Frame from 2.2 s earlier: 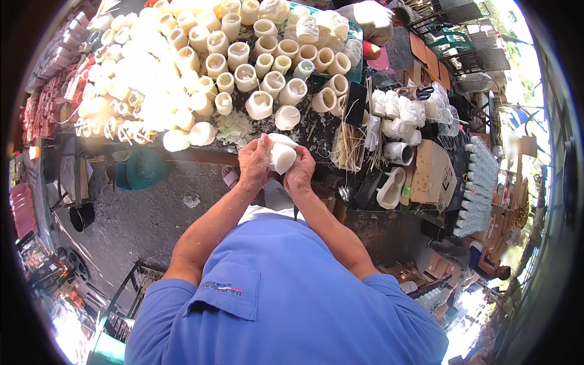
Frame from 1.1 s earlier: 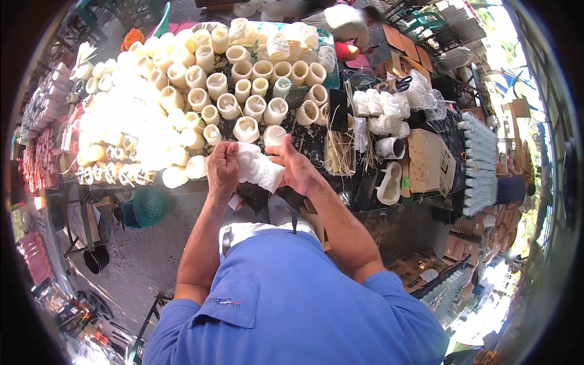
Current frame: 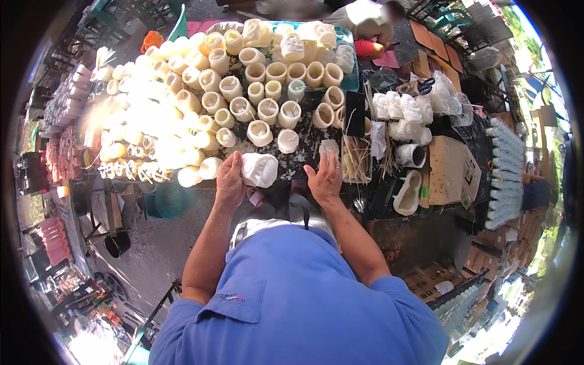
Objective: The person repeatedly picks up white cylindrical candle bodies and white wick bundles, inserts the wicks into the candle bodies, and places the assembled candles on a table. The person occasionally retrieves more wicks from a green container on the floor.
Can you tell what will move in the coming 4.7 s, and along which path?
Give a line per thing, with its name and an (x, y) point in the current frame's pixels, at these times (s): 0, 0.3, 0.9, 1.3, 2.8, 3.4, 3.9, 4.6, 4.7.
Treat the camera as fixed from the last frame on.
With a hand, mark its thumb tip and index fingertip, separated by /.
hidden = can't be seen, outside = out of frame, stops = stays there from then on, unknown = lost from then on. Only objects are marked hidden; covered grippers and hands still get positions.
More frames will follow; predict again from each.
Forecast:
white rubber candle mold: (258, 170) (252, 183) (223, 199) (182, 255) (336, 57) (333, 50) stops
white rubber candle mold: (287, 141) (287, 141) (287, 141) (287, 141) (287, 141) (286, 144) (284, 155) stops
left hand: (235, 153)/(249, 155) (244, 154)/(251, 163) (219, 202)/(213, 184) (181, 244)/(178, 245) (292, 165)/(279, 161) (286, 149)/(283, 147) (283, 159)/(280, 149) (280, 156)/(280, 156) (278, 155)/(279, 157)
right hand: (302, 168)/(322, 150) (261, 189)/(254, 166) (224, 190)/(227, 178) (190, 248)/(188, 237) (330, 45)/(338, 41) (296, 134)/(299, 130) (287, 178)/(294, 145) (294, 158)/(294, 161) (294, 158)/(294, 161)

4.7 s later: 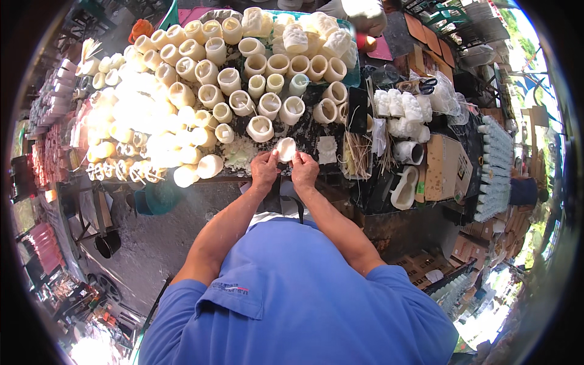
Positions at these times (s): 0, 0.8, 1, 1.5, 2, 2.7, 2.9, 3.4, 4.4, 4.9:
white rubber candle mold: (286, 150) (285, 150) (287, 151) (283, 151) (281, 153) (282, 151) (280, 153) (280, 155) (285, 164) (286, 158)
white carved candle: hidden hidden hidden hidden hidden hidden hidden (280, 156) (289, 180) (287, 176)
left hand: (277, 151)/(278, 152) (277, 152)/(276, 150) (279, 153)/(277, 153) (272, 153)/(271, 152) (266, 153)/(265, 155) (274, 148)/(277, 156) (271, 150)/(273, 158) (266, 154)/(266, 160) (275, 135)/(277, 155) (269, 160)/(279, 150)
right hand: (293, 153)/(293, 155) (294, 146)/(298, 142) (288, 146)/(292, 140) (294, 142)/(295, 149) (293, 144)/(291, 150) (288, 149)/(287, 144) (290, 148)/(287, 149) (292, 151)/(290, 157) (301, 158)/(295, 150) (298, 158)/(297, 148)

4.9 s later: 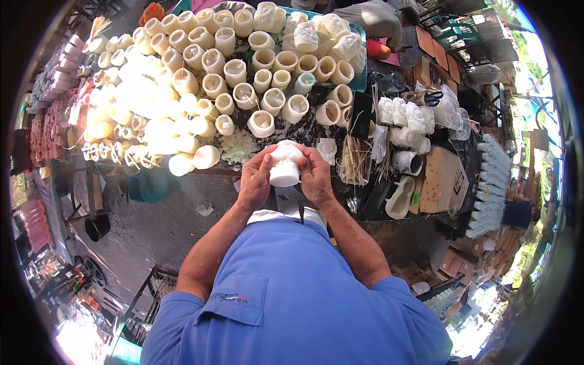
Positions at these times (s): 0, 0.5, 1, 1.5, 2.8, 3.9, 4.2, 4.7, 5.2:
white rubber candle mold: (286, 155) (279, 167) (287, 156) (283, 161) (187, 134) (254, 165) (261, 162) (265, 167) (274, 172)
white carved candle: (285, 174) (270, 189) (299, 181) (284, 194) (359, 148) (389, 152) (386, 125) (379, 121) (382, 122)
left hand: (268, 156)/(278, 146) (256, 143)/(271, 147) (259, 137)/(274, 145) (274, 162)/(269, 154) (174, 125)/(169, 130) (252, 154)/(239, 156) (258, 153)/(245, 154) (261, 159)/(247, 156) (269, 155)/(262, 156)
right hand: (297, 156)/(297, 147) (302, 160)/(296, 155) (315, 153)/(300, 150) (304, 149)/(291, 151) (343, 158)/(367, 137) (376, 152)/(398, 146) (373, 131)/(395, 121) (372, 127)/(389, 120) (288, 173)/(277, 152)

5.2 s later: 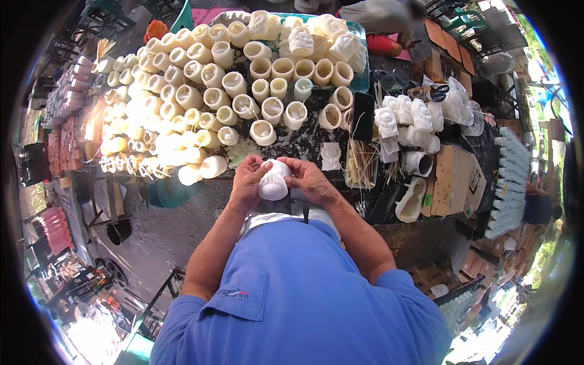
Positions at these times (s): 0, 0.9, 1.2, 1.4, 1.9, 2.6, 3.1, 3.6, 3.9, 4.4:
white carved candle: (330, 156) (330, 156) (330, 156) (330, 156) (330, 156) (330, 156) (330, 156) (325, 160) (344, 154) (396, 123)
white rubber candle mold: (273, 180) (208, 201) (199, 201) (184, 204) (163, 230) (303, 57) (330, 35) (326, 31) stops
left hand: (269, 163)/(263, 164) (200, 208)/(195, 206) (191, 209)/(182, 211) (188, 219)/(176, 218) (159, 232)/(156, 220) (236, 185)/(225, 161) (271, 187)/(264, 175) (270, 191)/(265, 177) (262, 193)/(257, 179) (263, 196)/(255, 183)
right hand: (285, 181)/(278, 159) (207, 200)/(214, 194) (200, 212)/(199, 196) (195, 206)/(184, 198) (165, 243)/(141, 213) (288, 63)/(303, 41) (324, 44)/(339, 30) (323, 161)/(318, 145) (348, 167)/(342, 134) (405, 139)/(391, 107)

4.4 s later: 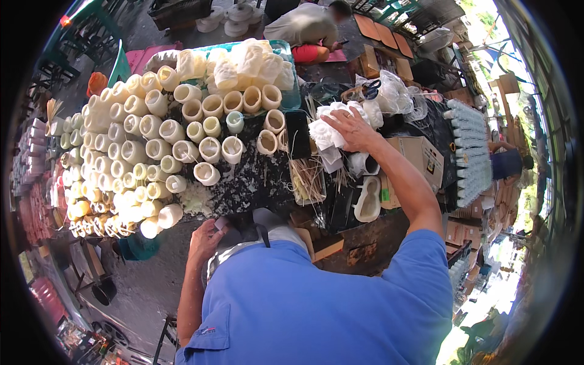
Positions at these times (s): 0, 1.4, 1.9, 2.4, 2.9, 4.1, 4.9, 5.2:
cream cylindrical filled candle mold: (170, 215) (167, 217) (214, 210) (249, 223) (211, 249) (217, 251) (158, 246) (159, 241)
cream cylindrical filled candle mold: (151, 226) (151, 226) (151, 226) (151, 226) (151, 226) (158, 261) (133, 255) (137, 248)
left hand: (222, 233)/(212, 222) (172, 225)/(175, 218) (207, 227)/(194, 215) (208, 254)/(211, 252) (205, 258)/(209, 247) (169, 251)/(171, 252) (142, 246)/(145, 242) (145, 240)/(149, 236)
right hand: (347, 144)/(324, 117) (174, 219)/(168, 207) (215, 217)/(227, 200) (253, 226)/(258, 208) (212, 246)/(211, 238) (218, 249)/(215, 244) (156, 246)/(144, 231) (156, 242)/(148, 228)

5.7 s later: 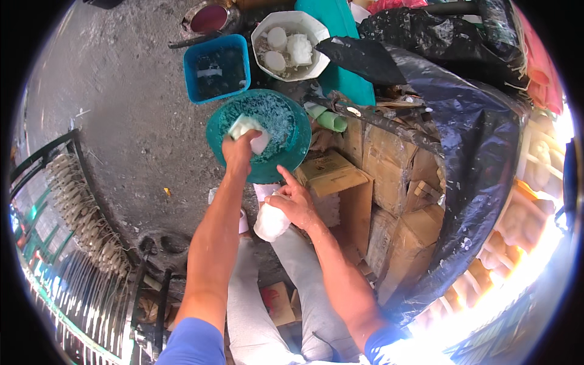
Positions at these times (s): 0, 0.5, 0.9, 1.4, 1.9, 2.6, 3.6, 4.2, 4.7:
cream cylindrical filled candle mold: (272, 220) (266, 208) (263, 232) outside (389, 351) (398, 342) hidden hidden hidden
cream cylindrical filled candle mold: (249, 133) (240, 160) (216, 219) (276, 327) (388, 350) (400, 337) hidden hidden hidden
white filled candle mold: (275, 61) (275, 61) (275, 61) (275, 61) (275, 61) (275, 61) (275, 61) (285, 58) (245, 69)
left hand: (254, 133)/(243, 127) (233, 148)/(243, 145) (219, 238)/(211, 194) (278, 359)/(288, 334) (377, 360)/(393, 352) (390, 348)/(404, 339) (234, 191)/(222, 176) (273, 78)/(260, 80) (253, 68)/(257, 68)
right hand: (267, 202)/(279, 170) (265, 186)/(280, 155) (261, 230)/(270, 204) outside (379, 356)/(395, 351) (389, 346)/(401, 343) (266, 80)/(284, 82) (283, 64)/(306, 60) (286, 65)/(313, 49)

